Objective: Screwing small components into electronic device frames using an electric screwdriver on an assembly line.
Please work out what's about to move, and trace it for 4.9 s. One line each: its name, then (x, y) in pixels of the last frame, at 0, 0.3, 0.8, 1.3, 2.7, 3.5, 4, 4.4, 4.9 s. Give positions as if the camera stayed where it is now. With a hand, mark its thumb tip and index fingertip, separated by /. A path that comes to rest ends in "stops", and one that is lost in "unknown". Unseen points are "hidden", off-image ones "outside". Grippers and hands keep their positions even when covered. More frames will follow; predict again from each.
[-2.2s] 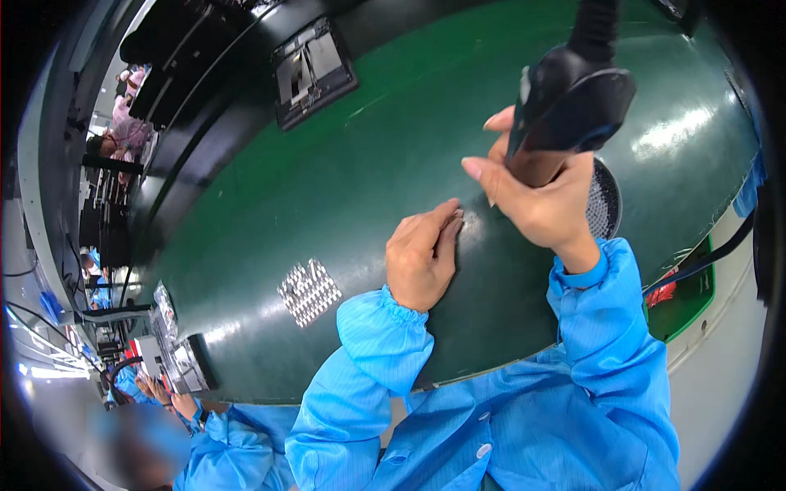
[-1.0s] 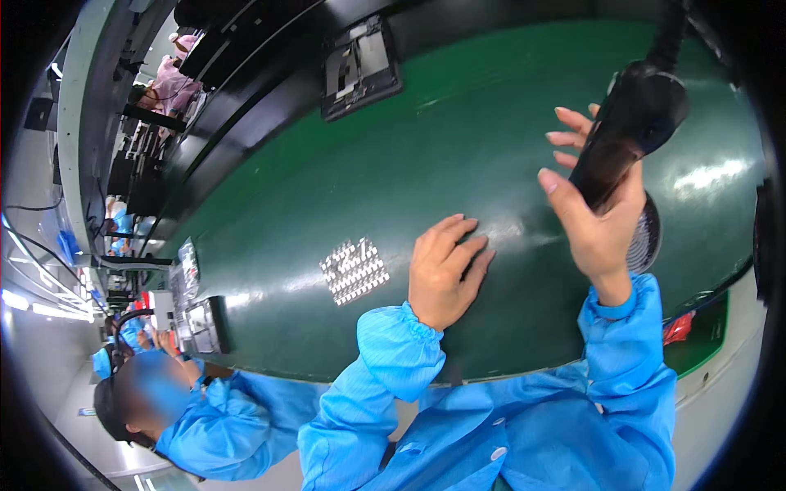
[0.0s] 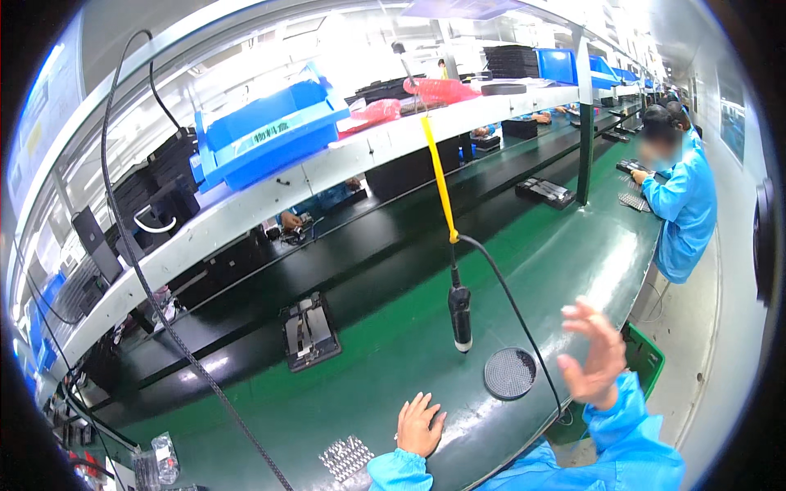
panel of small circuit boards: hidden hidden hidden hidden hidden (529, 271) (402, 432) (427, 426) (429, 428)
left hand: (444, 416)/(438, 407) (442, 417)/(436, 408) (441, 415)/(436, 406) (443, 416)/(438, 407) (443, 417)/(438, 408) (437, 418)/(432, 412) (375, 439)/(373, 425) (415, 450)/(406, 437) (429, 448)/(426, 440)
right hand: (560, 357)/(591, 313) (540, 170)/(543, 148) (377, 113)/(387, 106) (391, 113)/(390, 110) (426, 111)/(433, 113) (600, 261)/(603, 246) (450, 411)/(446, 402) (442, 416)/(434, 408) (445, 419)/(438, 416)

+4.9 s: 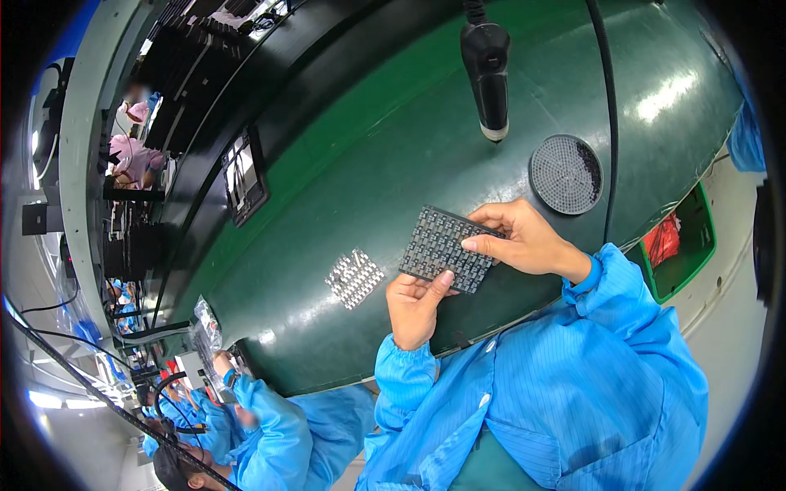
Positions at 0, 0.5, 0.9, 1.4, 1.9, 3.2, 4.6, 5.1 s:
panel of small circuit boards: (448, 249) (467, 260) (473, 269) (481, 252) (489, 255) (471, 236) (379, 205) (379, 199)
thin black panel edge strip: hidden hidden hidden hidden hidden hidden (412, 302) (688, 255)
left hand: (448, 277)/(445, 262) (427, 265)/(417, 243) (434, 267)/(428, 250) (438, 252)/(442, 242) (444, 255)/(448, 256) (443, 254)/(446, 255) (403, 309)/(404, 301) (416, 239)/(398, 222)
right hand: (468, 243)/(461, 232) (475, 254)/(468, 232) (481, 260)/(482, 250) (484, 240)/(475, 234) (485, 244)/(496, 245) (489, 245)/(495, 241) (422, 305)/(419, 285) (697, 253)/(700, 251)

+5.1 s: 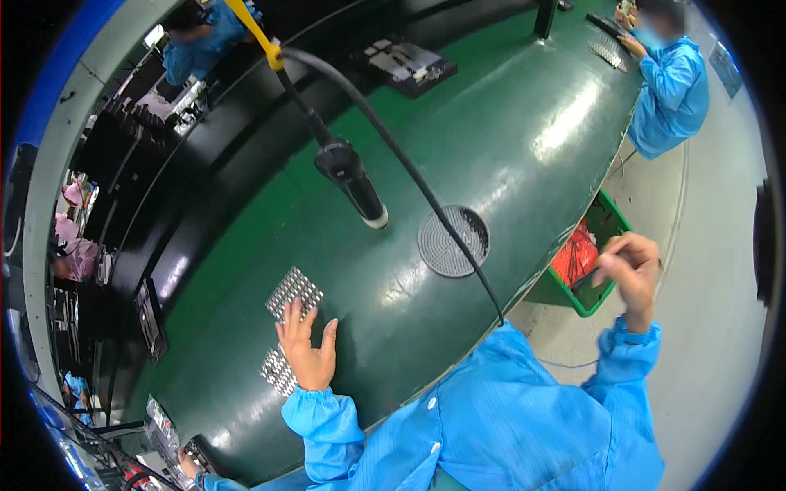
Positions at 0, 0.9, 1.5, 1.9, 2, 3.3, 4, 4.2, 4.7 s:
panel of small circuit boards: (295, 296) (299, 311) (295, 319) stops
panel of small circuit boards: hidden hidden outside outside (493, 21) (348, 319) (381, 349) (390, 346) (404, 344)
left hand: (336, 326)/(317, 313) (322, 318)/(317, 318) (323, 316)/(318, 318) (324, 324)/(317, 327) (320, 327)/(313, 330) (329, 345)/(329, 336) (362, 325)/(361, 317) (363, 331)/(364, 323) (376, 339)/(373, 336)
right hand: (598, 266)/(602, 264) outside outside unknown

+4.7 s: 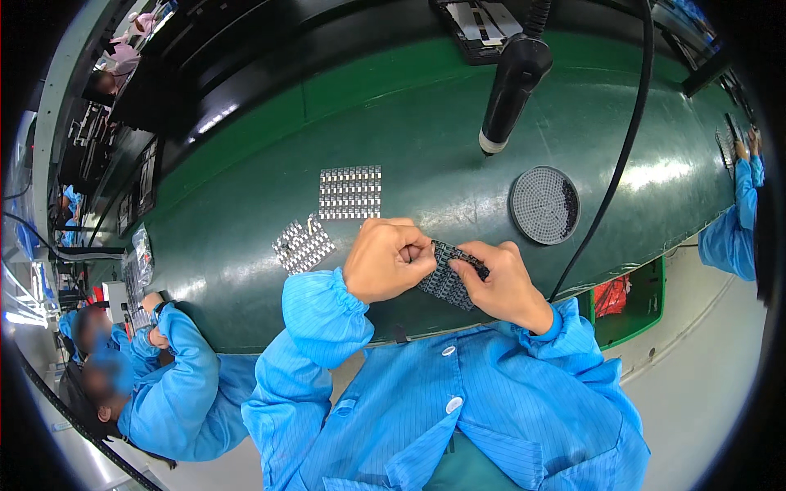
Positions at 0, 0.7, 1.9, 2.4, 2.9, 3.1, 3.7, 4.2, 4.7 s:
panel of small circuit boards: (350, 193) (350, 193) (350, 193) (350, 193) (350, 193) (350, 193) (350, 193) (350, 193) (327, 191)
panel of small circuit boards: (452, 275) (459, 252) (459, 243) (458, 240) (458, 239) (446, 243) (440, 185) (437, 181) (397, 183)
thin black panel edge strip: hidden hidden hidden hidden hidden hidden (375, 256) (583, 283) (680, 293)
left hand: (429, 255)/(425, 250) (415, 249)/(416, 245) (423, 255)/(420, 257) (415, 259)/(414, 259) (415, 263)/(410, 266) (407, 255)/(402, 258) (374, 269)/(370, 266) (451, 264)/(442, 218) (391, 238)/(375, 195)
right hand: (455, 264)/(454, 257) (453, 259)/(450, 246) (452, 259)/(454, 247) (455, 263)/(450, 249) (451, 262)/(450, 254) (445, 267)/(447, 262) (420, 264)/(417, 252) (530, 288)/(524, 290) (682, 283)/(675, 286)

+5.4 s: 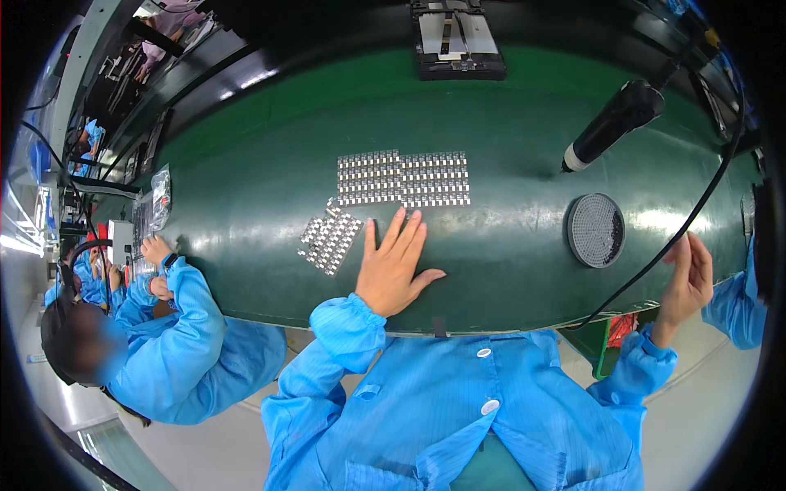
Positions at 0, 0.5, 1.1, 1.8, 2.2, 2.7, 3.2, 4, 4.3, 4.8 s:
black electric screwdriver: (613, 125) (613, 125) (613, 125) (692, 196) (698, 196) (690, 195) (672, 173) (690, 172) (696, 182) (703, 179)
black tablet frame with silver panels: (456, 39) (456, 39) (456, 39) (456, 39) (456, 39) (456, 39) (435, 29) (520, 214) stops
tiny circuit board component: (426, 216) (426, 216) (426, 216) (426, 216) (426, 216) (426, 216) hidden hidden (401, 228) (422, 232)
left hand: (438, 274)/(423, 226) (446, 280)/(444, 250) (506, 301)/(515, 271) (397, 99)/(415, 64) (452, 208)/(430, 152) (389, 119)/(406, 69) (389, 58)/(392, 32) (424, 249)/(414, 235) (395, 233)/(377, 225) (419, 236)/(413, 224)
right hand: (691, 249)/(694, 238) (540, 322)/(548, 313) (603, 260)/(631, 244) (676, 171)/(685, 174) (679, 168)/(694, 164) (673, 172)/(688, 168) (664, 163)/(678, 167) (668, 155)/(676, 164) (674, 158)/(685, 160) (678, 156)/(688, 168)

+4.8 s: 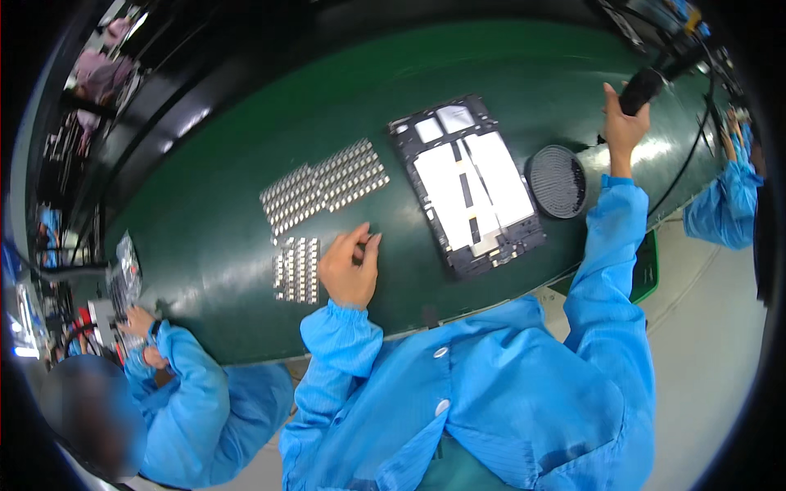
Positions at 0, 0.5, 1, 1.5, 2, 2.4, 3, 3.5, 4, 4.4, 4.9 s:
black electric screwdriver: (637, 95) (625, 95) (635, 127) (619, 117) (605, 111) (616, 117) (505, 105) (476, 98) (450, 102) (462, 142) (454, 132)
tiny circuit board component: (372, 233) (343, 227) (373, 185) (386, 115) (390, 123) (375, 163) (413, 182) (414, 182) (413, 181) (407, 185) (418, 178)
left hand: (374, 239)/(365, 229) (345, 237)/(339, 232) (374, 190)/(366, 183) (382, 121)/(379, 115) (389, 130)/(386, 125) (375, 168)/(368, 162) (410, 188)/(405, 186) (413, 186)/(405, 184) (414, 186)/(405, 184) (413, 187)/(406, 186) (423, 183)/(411, 183)
right hand: (605, 82)/(619, 90) (597, 81)/(613, 81) (589, 122)/(602, 108) (570, 113)/(582, 100) (554, 109)/(568, 97) (567, 109)/(586, 89) (425, 153)/(434, 106) (406, 144)/(413, 106) (384, 153)/(387, 114) (384, 185)/(389, 145) (396, 170)/(396, 131)

